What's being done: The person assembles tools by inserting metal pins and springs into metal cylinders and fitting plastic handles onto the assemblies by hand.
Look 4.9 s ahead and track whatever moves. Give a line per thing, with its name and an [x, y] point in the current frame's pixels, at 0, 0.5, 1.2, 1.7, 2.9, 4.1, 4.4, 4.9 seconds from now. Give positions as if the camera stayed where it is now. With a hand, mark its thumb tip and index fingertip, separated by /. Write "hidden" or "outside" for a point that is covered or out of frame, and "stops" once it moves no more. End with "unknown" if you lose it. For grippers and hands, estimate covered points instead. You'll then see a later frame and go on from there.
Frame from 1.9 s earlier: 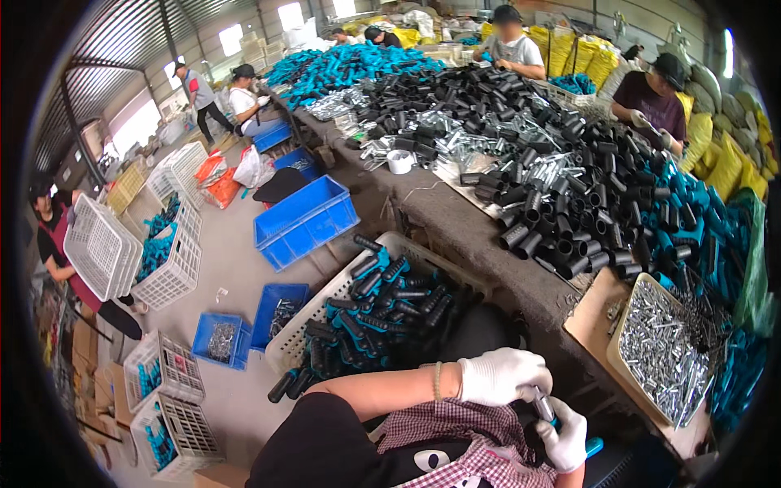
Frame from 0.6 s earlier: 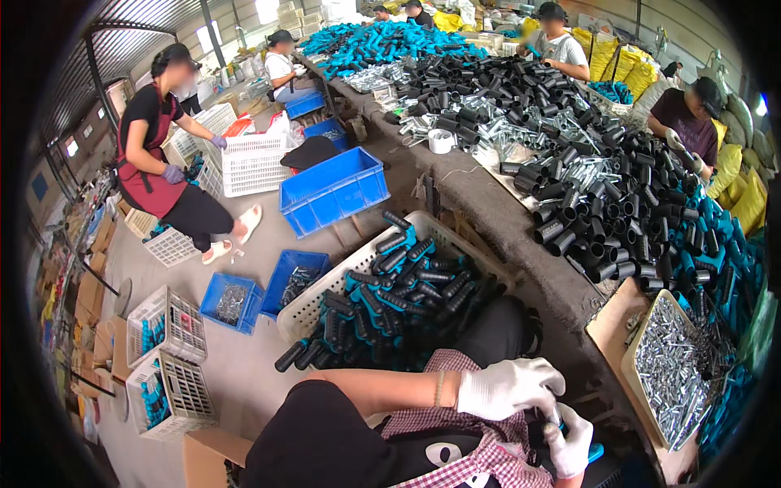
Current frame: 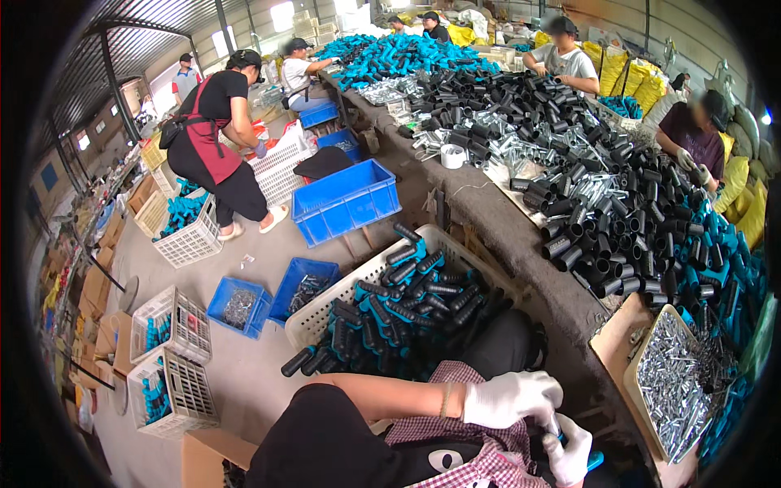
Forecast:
teal and black assembled tool: [563, 438] [563, 438] [540, 420] [526, 429] hidden [374, 254] [317, 298] hidden
left hand: [541, 423]/[554, 417] [540, 417]/[548, 402] [526, 419]/[556, 399] [522, 429]/[541, 415] [532, 420]/[534, 414] [351, 264]/[361, 236] [311, 299]/[304, 295] [349, 351]/[340, 346]
right hand: [545, 434]/[555, 416] [544, 435]/[560, 415] [580, 416]/[570, 413] [539, 405]/[526, 403] [544, 399]/[547, 393] [560, 436]/[557, 430] [562, 431]/[556, 425] [560, 428]/[554, 421]

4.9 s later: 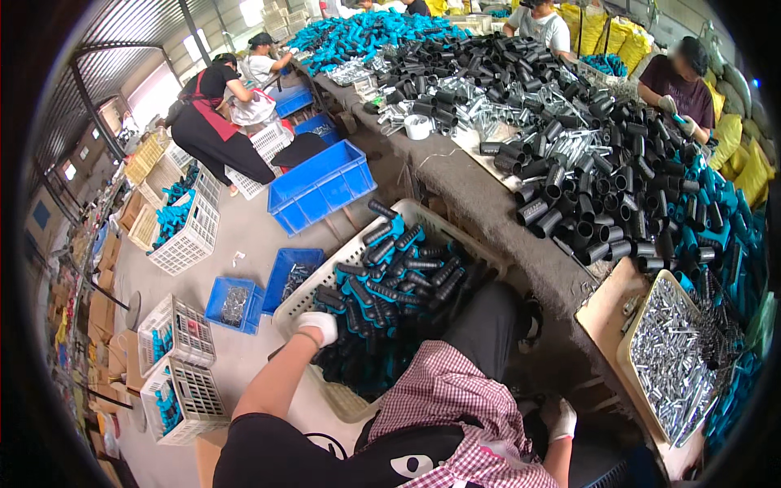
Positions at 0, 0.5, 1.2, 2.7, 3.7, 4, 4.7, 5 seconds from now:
metal cylinder: hidden hidden hidden hidden hidden [509, 115] [539, 396] [573, 412]
left hand: [337, 332]/[329, 328] [485, 334]/[487, 319] [577, 291]/[587, 284] [585, 139]/[581, 140] [467, 113]/[463, 116] [502, 112]/[498, 110] [519, 405]/[556, 375] [570, 419]/[607, 410]
right hand: [562, 400]/[556, 393] [568, 399]/[564, 393] [589, 353]/[592, 341] [592, 307]/[591, 302] [581, 309]/[583, 302] [590, 303]/[593, 295] [544, 411]/[551, 391] [576, 421]/[552, 390]

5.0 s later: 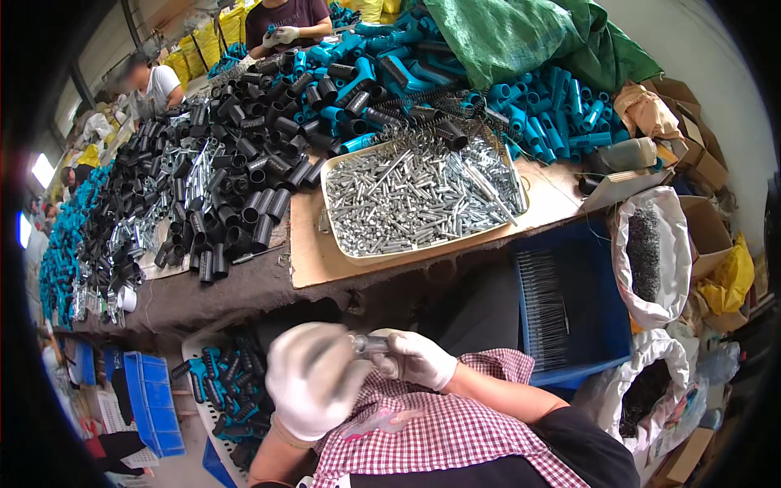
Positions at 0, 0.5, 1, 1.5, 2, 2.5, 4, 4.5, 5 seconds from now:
metal cylinder: [369, 345] [338, 358] [332, 358] [334, 360] [323, 350] [308, 334] [376, 341] [393, 344] [372, 344]
black coil spring: hidden hidden hidden hidden [385, 121] [386, 262] [396, 323] [413, 326] [390, 318]
left hand: [356, 364]/[351, 336] [363, 371]/[351, 346] [365, 375]/[346, 348] [354, 379]/[339, 345] [318, 355]/[315, 329] [265, 334]/[260, 303] [371, 352]/[367, 338] [388, 356]/[381, 341] [374, 360]/[367, 342]
right hand: [395, 336]/[359, 340] [408, 306]/[401, 292] [431, 137]/[429, 138] [384, 152]/[380, 147] [396, 94]/[392, 90] [421, 259]/[413, 241] [561, 318]/[558, 314] [534, 310]/[533, 309] [545, 280]/[547, 271]

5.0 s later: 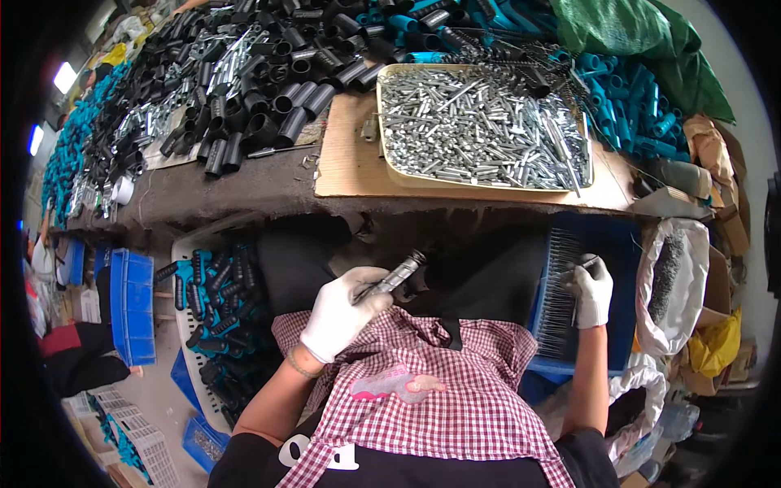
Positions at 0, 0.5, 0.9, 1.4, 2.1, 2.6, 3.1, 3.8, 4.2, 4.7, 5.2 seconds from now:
metal cylinder: [390, 281] [333, 270] [341, 271] [348, 302] [365, 315] [361, 312] [322, 279] [297, 258] [301, 259] [318, 284] [370, 303]
black coil spring: [419, 256] [358, 231] [367, 237] [388, 285] [407, 297] [381, 275] [356, 254] [324, 236] [331, 235] [358, 253] hidden
long metal pin: [586, 264] [380, 297] [381, 300] [449, 272] [419, 294] hidden hidden hidden hidden hidden hidden
teal plastic handle: hidden hidden hidden hidden hidden hidden hidden hidden outside [330, 126] [428, 291]
left hand: [388, 301]/[384, 277] [328, 287]/[322, 268] [333, 285]/[333, 266] [341, 315]/[334, 290] [363, 330]/[361, 308] [362, 325]/[357, 305] [324, 293]/[317, 273] [291, 270]/[289, 255] [300, 274]/[292, 256] [316, 302]/[307, 278] [396, 322]/[387, 285]
right hand: [576, 268]/[580, 259] [383, 305]/[374, 286] [383, 313]/[387, 289] [473, 270]/[472, 264] [429, 278]/[410, 271] [399, 293]/[366, 269] [338, 50]/[336, 49] [416, 17]/[422, 19] [380, 1]/outside [331, 156]/[327, 119] [439, 308]/[436, 271]

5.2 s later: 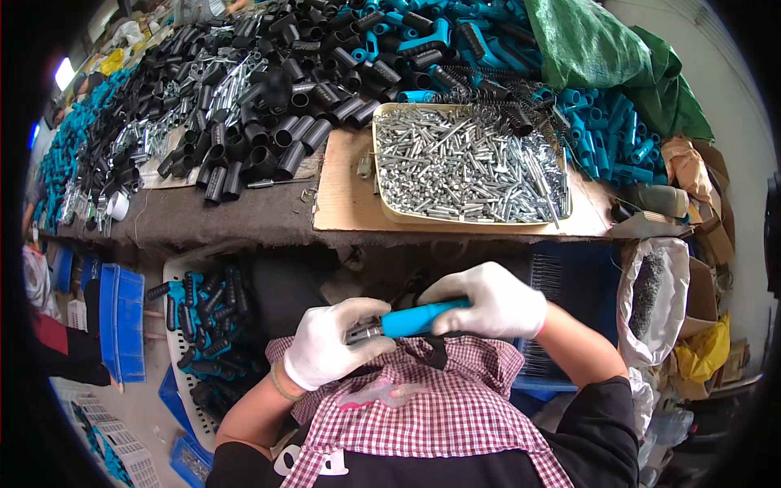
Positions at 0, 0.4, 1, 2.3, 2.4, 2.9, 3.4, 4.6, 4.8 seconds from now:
metal cylinder: [369, 331] [363, 342] hidden [378, 327] [384, 327] hidden hidden [387, 309] [383, 311]
teal plastic handle: [421, 318] [410, 330] [392, 348] [367, 335] [371, 334] [370, 339] [381, 341] [382, 310] [378, 310]
short metal pin: hidden hidden hidden hidden hidden hidden hidden [457, 161] [412, 242]
left hand: [393, 347]/[384, 314] [393, 362]/[390, 323] [409, 358]/[411, 319] [368, 354]/[365, 330] [371, 353]/[366, 331] [379, 355]/[377, 333] [386, 357]/[388, 327] [375, 335]/[370, 295] [372, 335]/[366, 289]
right hand: [432, 333]/[428, 300] [420, 342]/[412, 311] [408, 340]/[397, 314] [399, 322]/[394, 313] [398, 325]/[394, 316] [395, 336]/[395, 328] [392, 347]/[404, 339] [463, 166]/[460, 159] [416, 238]/[419, 231]

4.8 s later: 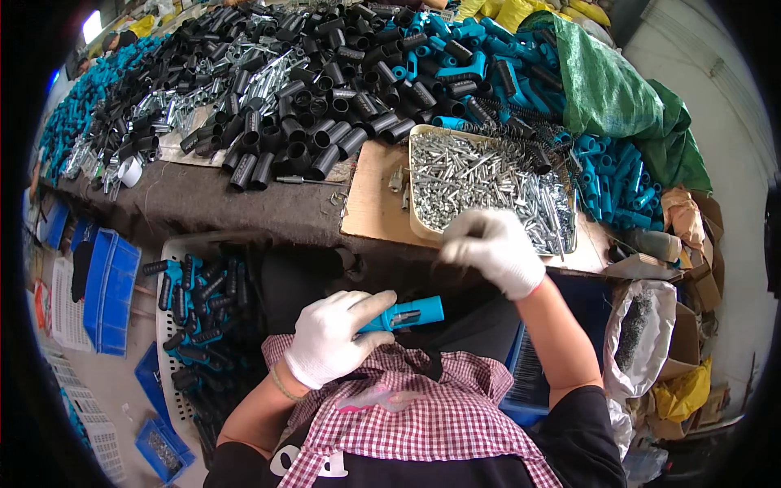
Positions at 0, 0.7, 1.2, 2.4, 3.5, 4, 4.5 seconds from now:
metal cylinder: [405, 317] hidden hidden hidden [255, 338] [240, 329] [249, 337]
teal plastic handle: [400, 316] [397, 327] [392, 333] [381, 278] [260, 279] [223, 270] [232, 272]
black plastic sleeve: hidden hidden hidden hidden hidden [233, 144] [271, 212]
left hand: [389, 339]/[392, 295] [389, 339]/[405, 283] [401, 349]/[398, 300] [370, 307]/[366, 276] [257, 304]/[262, 280] [208, 284]/[228, 268] [218, 288]/[234, 268]
right hand: [445, 253]/[447, 247] [409, 331]/[405, 313] [413, 340]/[407, 318] [382, 289]/[394, 281] [254, 286]/[260, 277] [241, 174]/[242, 172] [272, 228]/[263, 197]

